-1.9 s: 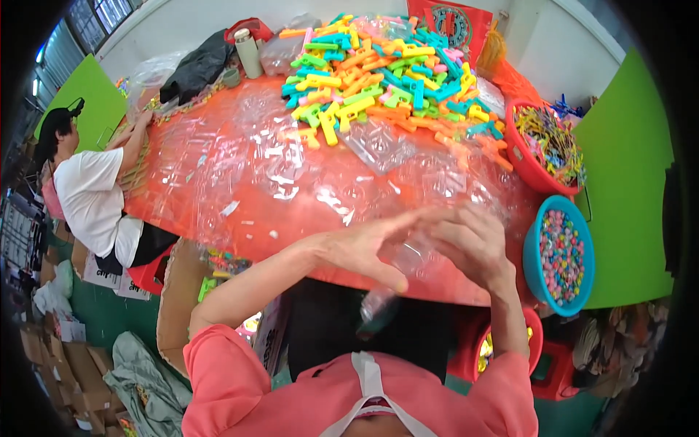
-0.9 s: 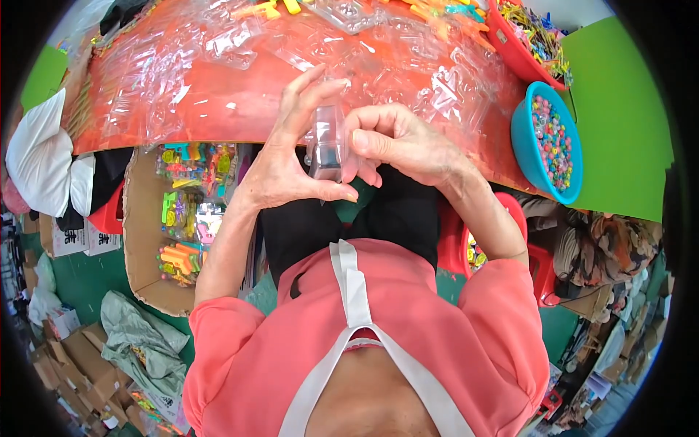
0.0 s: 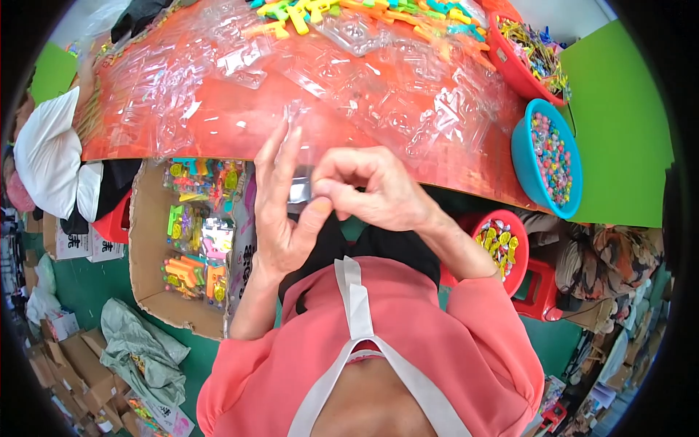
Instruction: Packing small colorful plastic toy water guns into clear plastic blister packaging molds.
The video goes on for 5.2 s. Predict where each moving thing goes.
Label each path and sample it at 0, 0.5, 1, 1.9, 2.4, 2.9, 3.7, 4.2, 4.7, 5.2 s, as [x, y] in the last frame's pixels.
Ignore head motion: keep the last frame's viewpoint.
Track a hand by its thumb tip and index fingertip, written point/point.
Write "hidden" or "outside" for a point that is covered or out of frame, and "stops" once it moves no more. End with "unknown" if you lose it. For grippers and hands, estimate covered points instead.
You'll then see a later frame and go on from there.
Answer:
clear plastic blister tray: [299, 164] [258, 169] [278, 194] [292, 129] [290, 148] [310, 147] [300, 127] [304, 132] [303, 132] [306, 119]
left hand: [331, 198]/[297, 130] [220, 192]/[232, 162] [117, 127]/[137, 117] [280, 121]/[282, 105] [293, 131]/[286, 111] [310, 149]/[302, 115] [254, 114]/[245, 103] [255, 119]/[246, 107] [258, 119]/[245, 106] [264, 100]/[255, 87]
right hand: [322, 189]/[320, 196] [246, 212]/[250, 218] [344, 198]/[347, 207] [298, 110]/[291, 125] [298, 115]/[293, 126] [319, 114]/[311, 130] [321, 23]/[327, 22] outside outside [328, 102]/[327, 100]

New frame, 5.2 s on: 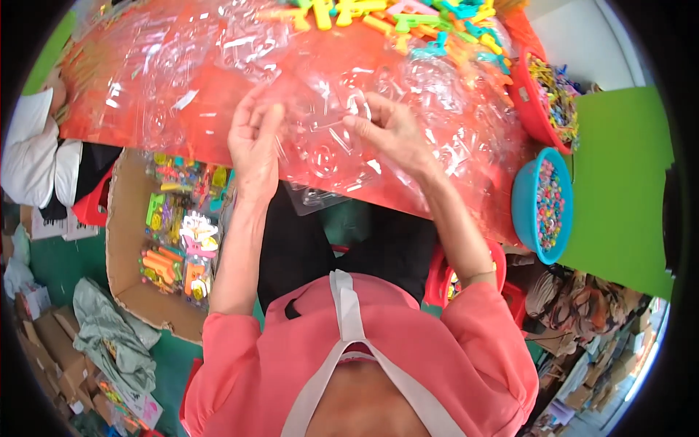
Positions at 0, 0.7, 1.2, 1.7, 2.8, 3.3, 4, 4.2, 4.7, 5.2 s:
clear plastic blister tray: [319, 137] [270, 99] [309, 128] [296, 144] [311, 144] [303, 153] [282, 146] [280, 143] [291, 143] [291, 143]
green toy water gun: [415, 21] [415, 21] [415, 21] [400, 6] [335, 156] [322, 166] [305, 145] [303, 144] [311, 147] [311, 147]
clear plastic blister tray: hidden hidden hidden hidden hidden hidden [319, 76] [314, 72] [308, 110] [299, 89]
left hand: [274, 107]/[265, 86] [238, 113]/[233, 98] [277, 101]/[267, 85] [286, 103]/[282, 90] [292, 104]/[279, 85] [324, 165]/[314, 111] [322, 187]/[320, 140] [322, 190]/[318, 141] [270, 67]/[314, 84] [265, 75]/[272, 64]
right hand: [347, 122]/[345, 118] [378, 18]/[396, 12] [413, 12]/[420, 1] [391, 8]/outside [326, 136]/[333, 106] [439, 111]/[444, 102] [325, 75]/[332, 64] [336, 74]/[345, 67] [362, 110]/[334, 100] [357, 10]/outside

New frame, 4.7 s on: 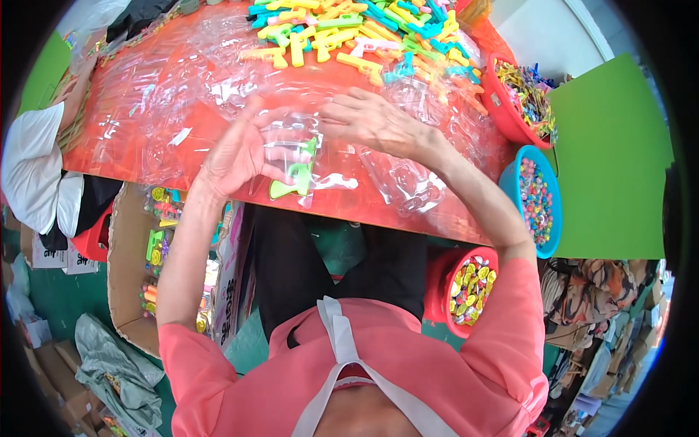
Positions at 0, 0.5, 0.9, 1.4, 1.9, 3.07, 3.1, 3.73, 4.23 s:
clear plastic blister tray: [282, 169] [282, 169] [282, 169] [292, 155] [280, 178] [296, 159] stops
green toy water gun: [299, 175] [299, 175] [299, 175] [310, 165] [295, 179] [311, 167] stops
clear plastic blister tray: [295, 133] [287, 117] [305, 117] [341, 85] [315, 88] stops
light orange toy water gun: hidden [347, 38] [330, 118] [364, 84] [337, 90] stops
clear plastic blister tray: hidden hidden hidden hidden hidden [361, 91] [351, 90] [292, 98] [344, 194]
pink toy water gun: [374, 46] [374, 46] [374, 46] [374, 46] [374, 46] [374, 46] [374, 46] [374, 46] [365, 191]
left hand: [260, 99]/[300, 113] [256, 108]/[262, 97] [270, 104]/[288, 96] [312, 161]/[297, 125] [294, 194]/[282, 153] [347, 69]/[330, 56] [346, 62]/[332, 55] [282, 84]/[290, 78] [302, 142]/[316, 127]
right hand: [347, 134]/[320, 126] [336, 42]/[341, 31] [317, 99]/[328, 83] [354, 54]/[362, 48] [337, 56]/[356, 40] [359, 41]/[358, 38] [348, 38]/[347, 35] [374, 31]/[376, 21] [394, 213]/[381, 193]

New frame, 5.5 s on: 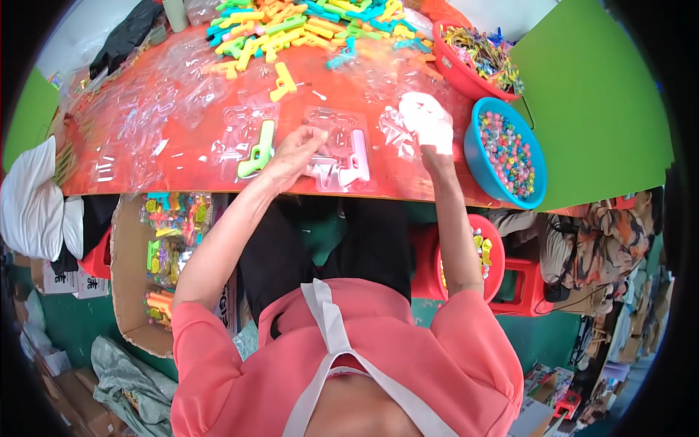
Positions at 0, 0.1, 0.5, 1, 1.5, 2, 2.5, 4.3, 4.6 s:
clear plastic blister tray: [382, 82] [371, 77] [283, 102] [289, 109] [269, 102] [284, 113] [334, 162] [422, 185] [411, 154]
teal toy water gun: [342, 55] [342, 55] [342, 55] [342, 55] [329, 54] [322, 32] [366, 155] [440, 197] [423, 163]
clear plastic blister tray: hidden hidden hidden hidden hidden hidden hidden [428, 90] [360, 81]
left hand: [322, 133]/[322, 137] [325, 124]/[313, 115] [301, 123]/[265, 85] [254, 105]/[246, 92] [250, 97]/[241, 90] [247, 92]/[240, 84] [312, 130]/[302, 113] [401, 71]/[404, 65] [351, 132]/[360, 122]
right hand: [402, 109]/[401, 101] [394, 118]/[394, 109] [284, 119]/[279, 107] [351, 42]/[344, 37] [320, 54]/[326, 44] [313, 17]/[315, 24] [363, 136]/[364, 119] [450, 179]/[456, 165] [434, 137]/[444, 125]

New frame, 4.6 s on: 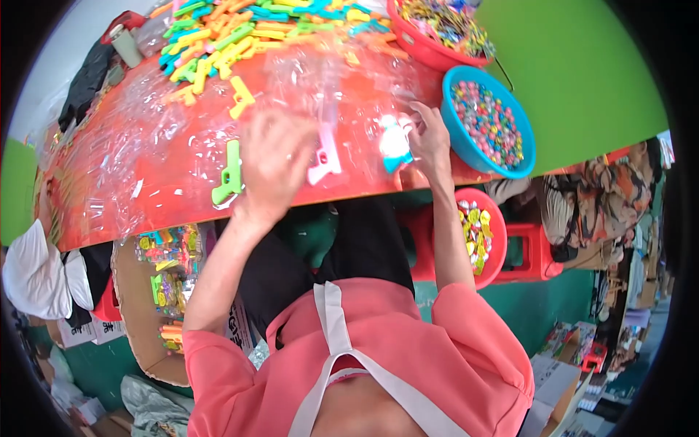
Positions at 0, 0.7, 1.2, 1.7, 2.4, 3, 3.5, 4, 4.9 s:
clear plastic blister tray: [300, 87] [215, 133] [209, 145] [250, 162] [305, 207] [360, 148] [359, 154] stops
orange toy water gun: hidden hidden [247, 38] [274, 155] [323, 200] [382, 151] [372, 159] stops
clear plastic blister tray: hidden hidden hidden hidden hidden [370, 54] [341, 79] [231, 110] [268, 124]
yellow toy water gun: hidden hidden hidden hidden hidden hidden hidden [278, 39] [280, 117]
left hand: [307, 141]/[313, 129] [195, 153]/[186, 145] [194, 152]/[190, 138] [223, 158]/[220, 137] [263, 199]/[261, 172] [348, 137]/[336, 125] [291, 100]/[290, 97] [205, 113]/[207, 102] [245, 119]/[249, 107]
right hand: [404, 120]/[412, 106] [232, 56]/[236, 58] [251, 41]/[255, 37] [302, 176]/[272, 153] [410, 107]/[402, 85] [381, 66]/[397, 64] [378, 66]/[381, 59] [280, 31]/[281, 25] [294, 119]/[294, 92]

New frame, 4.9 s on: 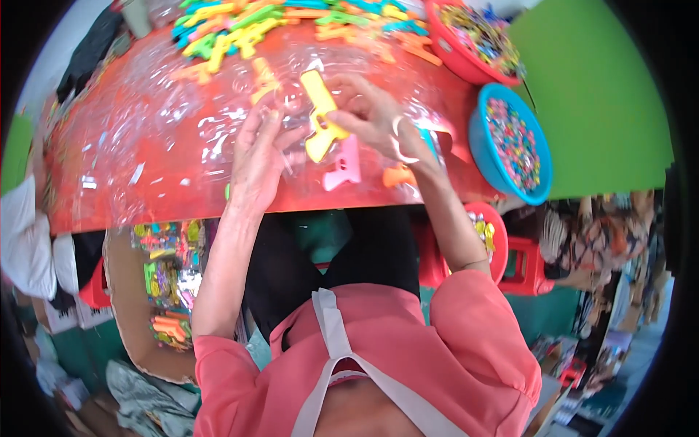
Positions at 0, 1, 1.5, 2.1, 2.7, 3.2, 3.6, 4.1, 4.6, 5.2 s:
clear plastic blister tray: [297, 118] [343, 124] [423, 93] [427, 97] stops
yellow toy water gun: [322, 116] [362, 127] [436, 98] [443, 101] [451, 105] stops
clear plastic blister tray: hidden hidden [486, 65] [409, 59] [263, 92] [249, 93] [238, 107] [317, 136] [359, 173] [441, 167]
green toy water gun: hidden hidden hidden hidden outside [279, 5] [274, 94] [339, 133] [383, 169] [466, 168]
left hand: [277, 111]/[279, 96] [307, 104]/[319, 104] [408, 68]/[415, 76] [419, 107]/[389, 72] [196, 92]/[214, 74] [207, 94]/[216, 85] [219, 104]/[233, 85] [278, 139]/[291, 115] [325, 159]/[336, 143] [442, 144]/[440, 146]
right hand: [331, 118]/[331, 87] [413, 85]/[429, 67] [503, 33]/[507, 22] [436, 87]/[446, 66] [289, 54]/[295, 52] [293, 4]/[294, 1] [284, 93]/[297, 83] [339, 133]/[337, 128] [433, 171]/[445, 159] [467, 187]/[472, 174]

